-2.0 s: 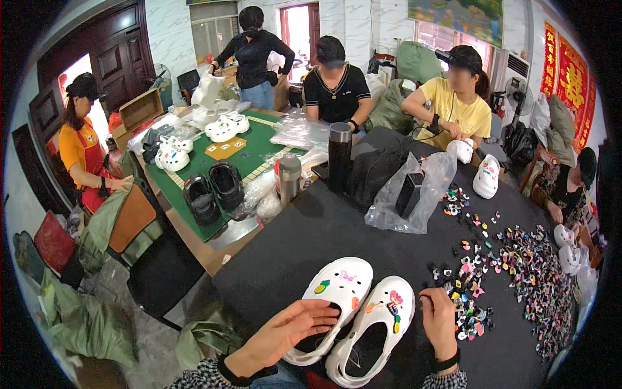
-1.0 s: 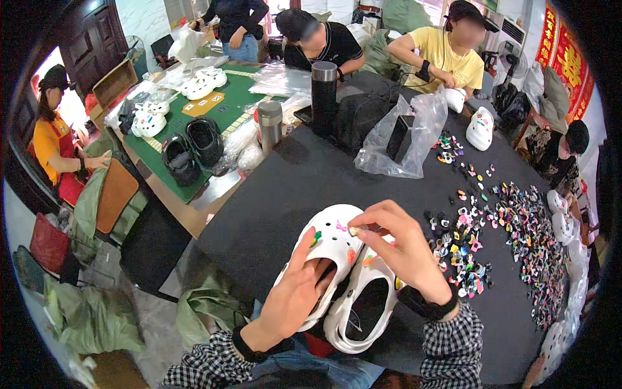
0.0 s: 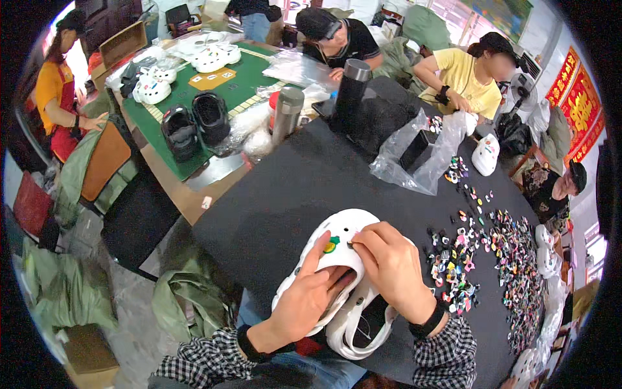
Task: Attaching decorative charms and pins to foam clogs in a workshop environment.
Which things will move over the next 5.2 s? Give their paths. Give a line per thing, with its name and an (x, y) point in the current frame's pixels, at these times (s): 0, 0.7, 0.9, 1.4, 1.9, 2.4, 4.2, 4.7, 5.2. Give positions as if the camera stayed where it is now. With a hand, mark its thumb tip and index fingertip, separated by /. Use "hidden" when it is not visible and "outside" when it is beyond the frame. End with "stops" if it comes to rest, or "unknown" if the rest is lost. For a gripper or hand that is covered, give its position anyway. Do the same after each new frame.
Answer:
left hand: (328, 275)/(330, 235) (335, 274)/(335, 234) (338, 275)/(336, 238) (337, 305)/(337, 252) (336, 303)/(341, 258) (330, 303)/(328, 249) (337, 281)/(334, 240) (334, 281)/(334, 242) (329, 280)/(332, 239)
right hand: (360, 248)/(360, 244) (358, 268)/(360, 253) (359, 257)/(360, 247) (363, 258)/(363, 253) (361, 264)/(362, 254) (359, 271)/(365, 247) (363, 250)/(368, 249) (363, 254)/(365, 247) (365, 255)/(367, 250)

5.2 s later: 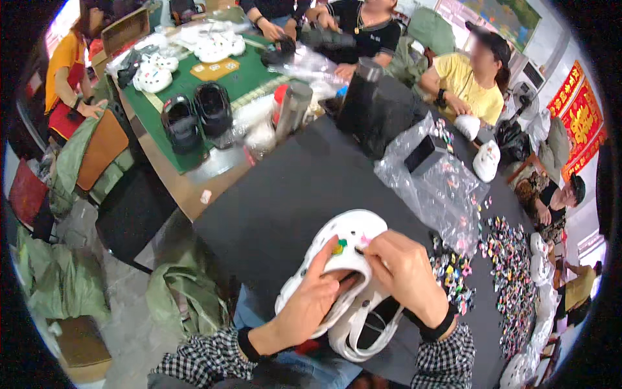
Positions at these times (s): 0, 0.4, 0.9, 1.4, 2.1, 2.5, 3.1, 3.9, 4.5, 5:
left hand: (336, 283)/(337, 240) (335, 282)/(333, 237) (335, 286)/(334, 238) (333, 284)/(332, 240) (335, 289)/(332, 240) (333, 287)/(331, 240) (329, 288)/(325, 236) (328, 271)/(333, 236) (330, 277)/(334, 239) (332, 280)/(335, 243)
right hand: (371, 258)/(372, 253) (371, 253)/(375, 251) (368, 254)/(373, 250) (365, 263)/(369, 255) (360, 265)/(365, 256) (356, 265)/(359, 253) (357, 269)/(358, 261) (374, 247)/(369, 241) (366, 251)/(368, 245) (365, 254)/(367, 252)

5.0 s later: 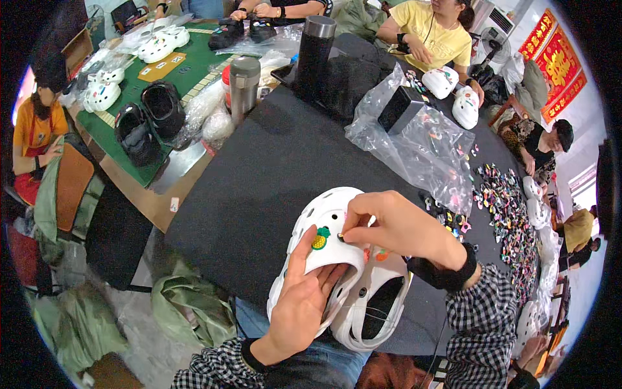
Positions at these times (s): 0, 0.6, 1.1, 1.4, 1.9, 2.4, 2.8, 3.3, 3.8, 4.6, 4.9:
left hand: (318, 278)/(316, 230) (318, 282)/(314, 230) (316, 279)/(316, 227) (316, 280)/(314, 230) (313, 282)/(305, 228) (314, 287)/(304, 230) (318, 281)/(305, 228) (320, 279)/(305, 225) (318, 276)/(299, 224) (336, 273)/(336, 238) (353, 265)/(358, 231)
right hand: (351, 237)/(353, 234) (342, 237)/(350, 233) (339, 258)/(348, 242) (347, 249)/(349, 240) (337, 248)/(339, 240) (335, 252)/(336, 240) (346, 263)/(352, 235) (427, 253)/(420, 248) (451, 229)/(443, 225) (402, 246)/(399, 228) (409, 238)/(394, 222)

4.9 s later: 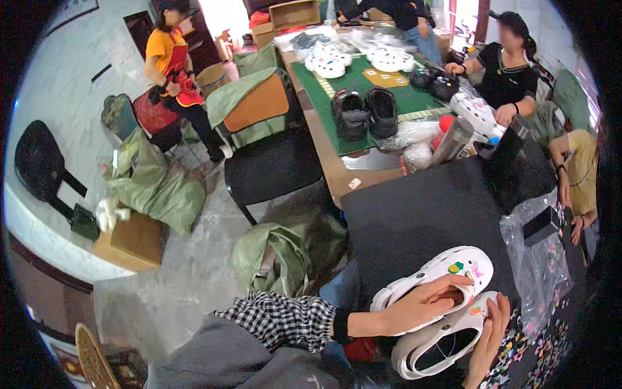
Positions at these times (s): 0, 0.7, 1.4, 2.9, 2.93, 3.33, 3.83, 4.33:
white foam clog with pink and carrot charms: (447, 336) (447, 336) (447, 336) (467, 327) (467, 326) (475, 320) (472, 319) (481, 305)
left hand: (452, 305)/(472, 284) (443, 335)/(464, 300) (437, 329)/(457, 297) (424, 339)/(450, 323) (423, 338)/(449, 323) (430, 340)/(454, 325) (426, 346)/(451, 310) (428, 348)/(457, 309)
right hand: (490, 320)/(489, 305) (493, 320)/(496, 301) (489, 322)/(492, 300) (432, 350)/(446, 333) (433, 350)/(448, 331) (433, 356)/(448, 329) (431, 348)/(439, 333) (435, 345)/(438, 330)

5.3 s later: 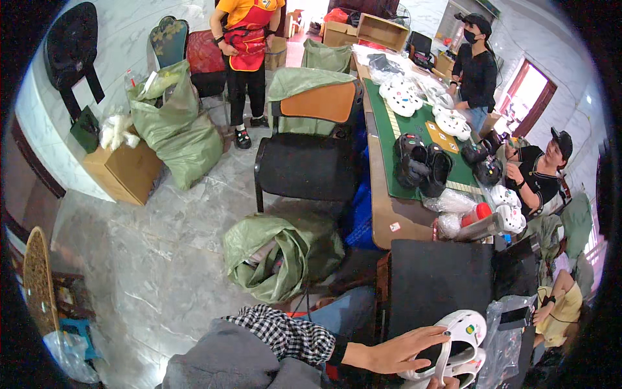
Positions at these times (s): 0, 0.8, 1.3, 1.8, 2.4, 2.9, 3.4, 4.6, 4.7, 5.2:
white foam clog with pineapple and butterfly charms: (448, 342) (441, 339) (443, 337) (442, 339) (440, 341) (454, 332) (445, 324) (445, 320) (446, 321) (441, 333)
white foam clog with pink and carrot charms: (463, 372) (452, 369) (454, 364) (450, 370) (448, 369) (474, 359) (459, 357) (457, 353) (457, 354) (462, 356)
small rectangular black-edged charm: (475, 339) (465, 335) (464, 335) (463, 335) (463, 338) (474, 328) (461, 318) (467, 318) (468, 318) (463, 334)
left hand: (427, 363)/(447, 335) (411, 363)/(433, 333) (409, 366)/(432, 334) (406, 366)/(429, 335) (404, 364)/(428, 337) (404, 363)/(427, 331) (401, 348)/(418, 318) (414, 346)/(433, 318) (413, 349)/(433, 317) outside/(434, 350)
right hand: (440, 377)/(441, 383) (422, 378)/(429, 373) (416, 378)/(426, 373) (402, 386)/(423, 373) (390, 387)/(418, 378) (417, 374)/(433, 379) (394, 368)/(415, 370) (413, 369)/(426, 357) (414, 370)/(427, 358) (428, 386)/(437, 381)

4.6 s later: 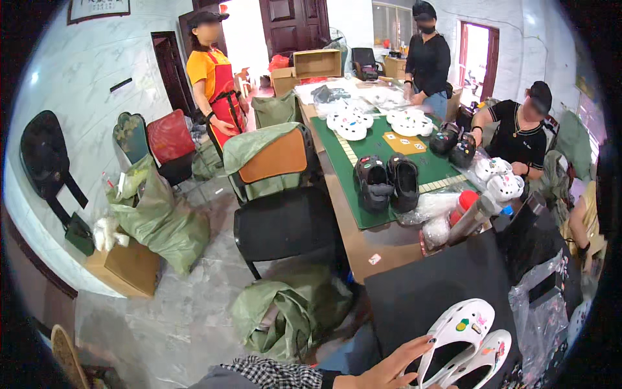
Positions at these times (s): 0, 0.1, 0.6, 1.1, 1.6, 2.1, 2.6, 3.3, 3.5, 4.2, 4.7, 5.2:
white foam clog with pineapple and butterfly charms: (449, 340) (451, 341) (447, 356) (454, 343) (429, 285) (430, 296) (463, 329) (456, 340) (455, 341) (517, 358) (498, 357) (440, 326)
white foam clog with pink and carrot charms: (479, 365) (479, 365) (484, 366) (502, 354) (494, 273) (486, 288) (507, 333) (491, 355) (491, 355) (482, 388) (466, 382) (483, 331)
small rectangular black-edged charm: (476, 329) (477, 328) (474, 349) (486, 321) (437, 265) (446, 269) (489, 306) (478, 322) (478, 322) hidden hidden (466, 306)
left hand: (416, 379)/(434, 344) (418, 381)/(434, 343) outside/(436, 381) outside/(415, 382) (405, 368)/(425, 326) (399, 376)/(396, 302) outside/(436, 329) outside/(427, 344) outside/(427, 345) (415, 381)/(434, 348) (420, 372)/(436, 341) (413, 323)/(415, 287)
right hand: outside/(437, 384) outside/(439, 384) outside outside (453, 350)/(456, 352) (451, 348)/(451, 340) (469, 374)/(476, 372) (450, 377)/(467, 362) (457, 372)/(475, 357) unknown

